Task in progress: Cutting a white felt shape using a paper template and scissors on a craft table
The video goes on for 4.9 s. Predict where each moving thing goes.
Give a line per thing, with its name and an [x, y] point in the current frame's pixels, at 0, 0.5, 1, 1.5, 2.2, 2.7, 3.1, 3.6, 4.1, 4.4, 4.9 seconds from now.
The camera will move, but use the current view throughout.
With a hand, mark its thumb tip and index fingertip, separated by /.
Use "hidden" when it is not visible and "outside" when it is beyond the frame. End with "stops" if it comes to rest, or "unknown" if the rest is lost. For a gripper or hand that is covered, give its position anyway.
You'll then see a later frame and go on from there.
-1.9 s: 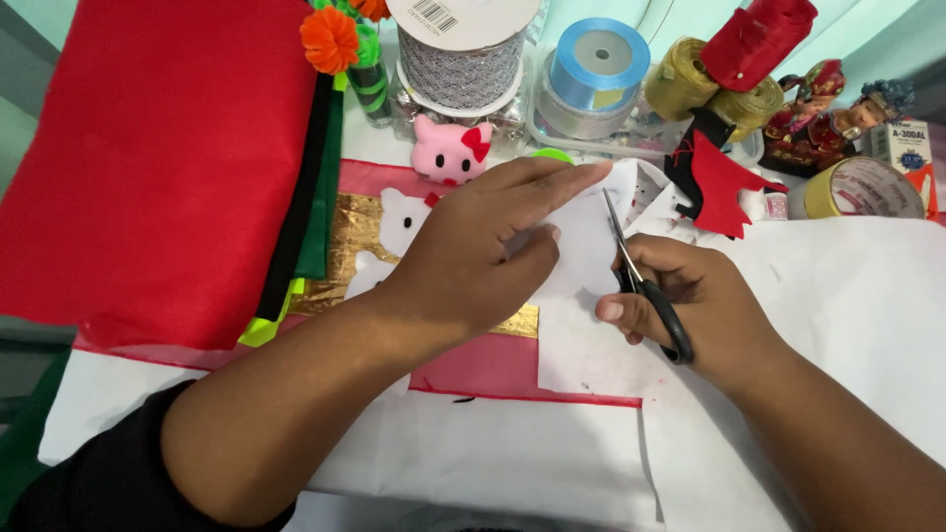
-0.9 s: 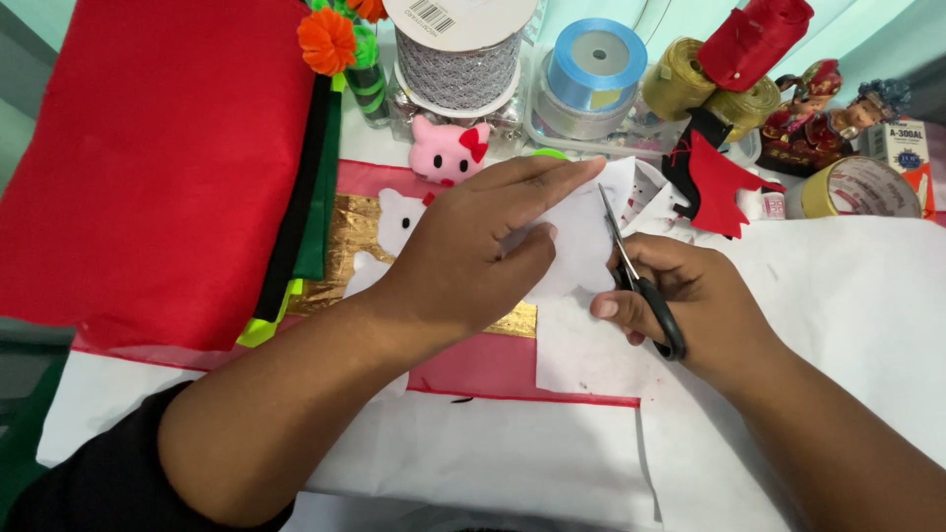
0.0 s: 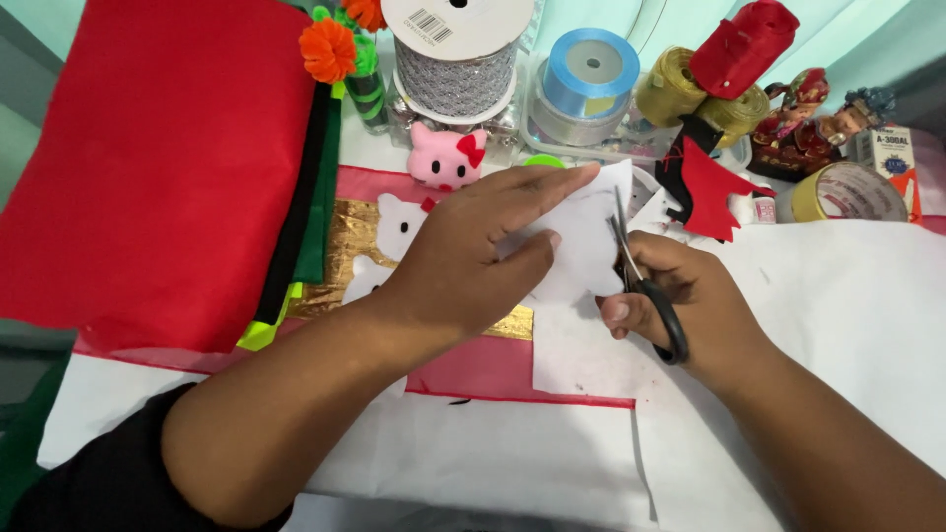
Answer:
black-handled scissors: [637, 282] [646, 280] [663, 310] [669, 307] [661, 307] stops
white felt piece with paper template: [579, 239] [577, 237] [611, 261] [605, 253] [609, 255] [607, 254] [608, 260] stops
left hand: [543, 236]/[594, 165] [551, 228]/[582, 162] [570, 258]/[609, 195] [563, 250]/[602, 187] [569, 256]/[605, 191] [567, 255]/[607, 195] [558, 259]/[615, 213] [561, 261]/[610, 218] [560, 265]/[611, 220] stops
right hand: [599, 301]/[626, 304] [598, 311]/[604, 298] [605, 296]/[602, 253] [609, 311]/[599, 282] [601, 297]/[602, 283] [599, 305]/[596, 279] [599, 315]/[596, 274] [602, 311]/[594, 270] [604, 299]/[600, 287] stops

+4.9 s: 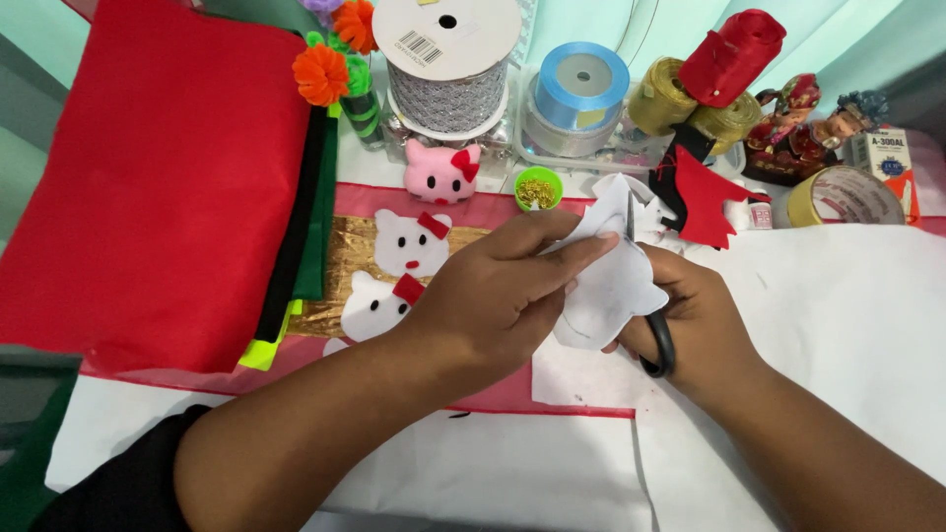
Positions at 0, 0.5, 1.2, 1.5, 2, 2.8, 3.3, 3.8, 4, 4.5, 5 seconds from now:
black-handled scissors: [655, 318] [657, 320] [656, 319] [653, 316] [652, 316] [644, 296] [623, 302] [627, 303] [627, 302] [625, 302] [623, 295]
white felt piece with paper template: [606, 276] [606, 278] [610, 279] [609, 277] [608, 274] [584, 258] [556, 265] [560, 286] [560, 287] [559, 287] [554, 272]
left hand: [557, 277]/[606, 238] [557, 280]/[604, 240] [556, 284]/[604, 239] [555, 283]/[604, 238] [557, 278]/[602, 234] [548, 252]/[566, 173] [562, 237]/[567, 227] [579, 264]/[583, 226] [579, 262]/[580, 221] [576, 264]/[580, 223] [566, 247]/[567, 206]
right hand: [605, 315]/[590, 295] [598, 312]/[591, 295] [598, 312]/[590, 292] [605, 312]/[592, 296] [603, 309]/[590, 287] [602, 322]/[602, 305] [580, 328]/[602, 317] [586, 319]/[596, 308] [585, 317]/[590, 303] [585, 318]/[597, 309] [581, 313]/[608, 319]

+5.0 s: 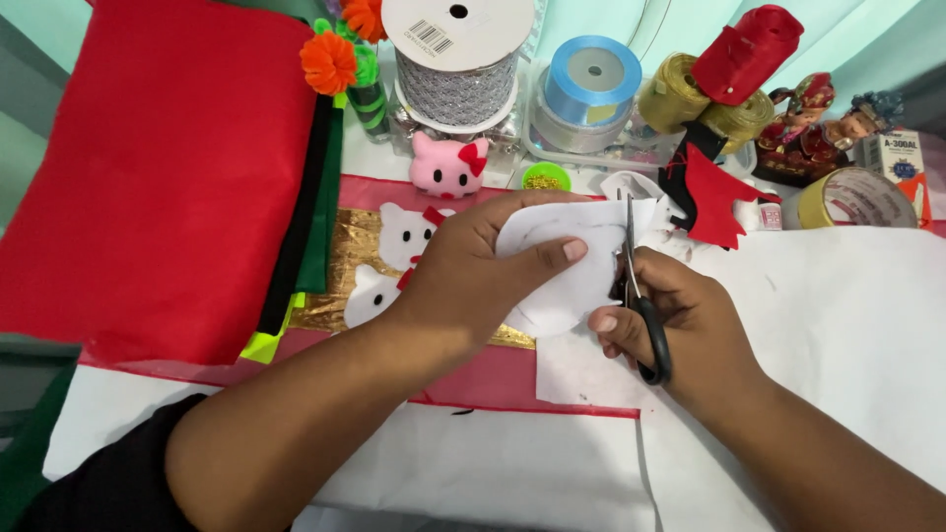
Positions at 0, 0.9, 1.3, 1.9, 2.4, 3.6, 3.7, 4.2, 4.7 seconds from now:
black-handled scissors: [634, 296] [625, 292] [618, 298] [603, 308] [599, 310] [604, 317] [602, 316] [607, 323] [608, 330]
white felt piece with paper template: [566, 270] [550, 246] [542, 241] [520, 243] [509, 245] [519, 272] [519, 270] [514, 277] [523, 290]
left hand: [580, 245]/[581, 204] [562, 221]/[571, 171] [543, 189]/[563, 192] [536, 185]/[532, 204] [537, 188]/[534, 198] [559, 219]/[506, 246] [561, 218]/[503, 244] [563, 227]/[498, 248] [569, 241]/[508, 265]
right hand: [591, 312]/[618, 319] [581, 313]/[598, 306] [573, 321]/[592, 311] [564, 341]/[580, 323] [563, 348]/[579, 327] [570, 355]/[577, 329] [569, 355]/[577, 329] [579, 360]/[574, 329] [581, 369]/[575, 337]

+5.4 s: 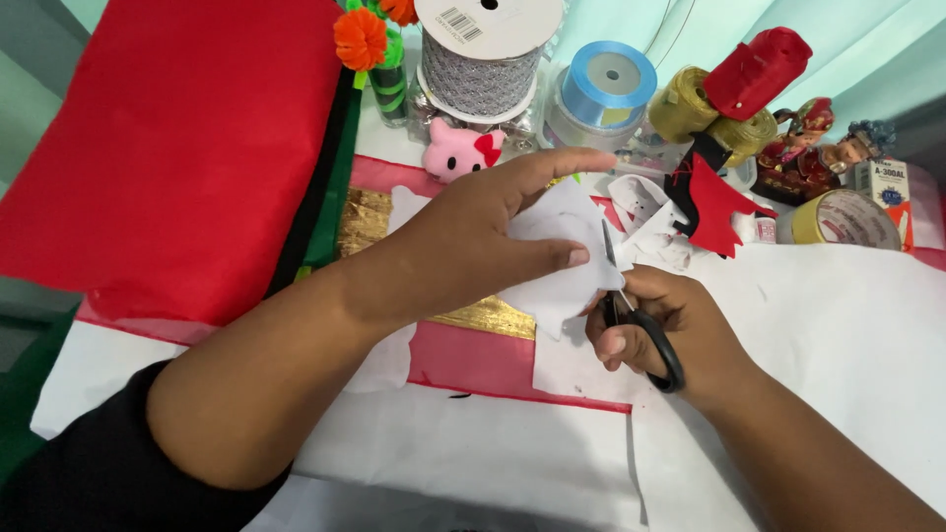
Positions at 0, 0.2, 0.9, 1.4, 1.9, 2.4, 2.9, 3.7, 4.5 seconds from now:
black-handled scissors: [628, 307] [624, 307] [623, 309] [619, 306] [613, 303] [611, 316] [621, 300] [606, 297] [597, 298]
white felt piece with paper template: [559, 248] [559, 248] [561, 255] [561, 254] [557, 245] [567, 268] [577, 251] [561, 235] [585, 236]
left hand: [583, 256]/[613, 166] [586, 264]/[614, 153] [584, 261]/[611, 156] [579, 259]/[609, 151] [577, 259]/[609, 149] [582, 278]/[619, 167] [579, 263]/[609, 163] [595, 237]/[582, 176] [582, 241]/[614, 188]
right hand: [599, 338]/[622, 335] [597, 341]/[601, 333] [593, 339]/[606, 335] [582, 336]/[633, 329] [577, 332]/[608, 332] [569, 340]/[576, 317] [574, 316]/[579, 296] [570, 316]/[581, 320] [560, 327]/[566, 290]

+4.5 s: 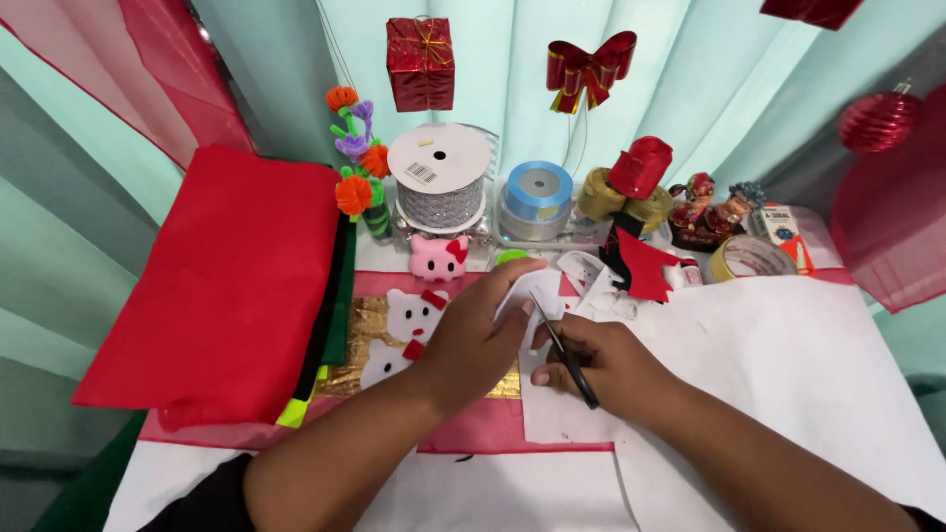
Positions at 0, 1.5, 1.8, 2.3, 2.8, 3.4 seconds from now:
right hand: [535, 377]/[535, 347] [545, 366]/[544, 357] [533, 368]/[547, 364] [533, 373]/[545, 368] [528, 377]/[554, 370] [532, 382]/[543, 351]

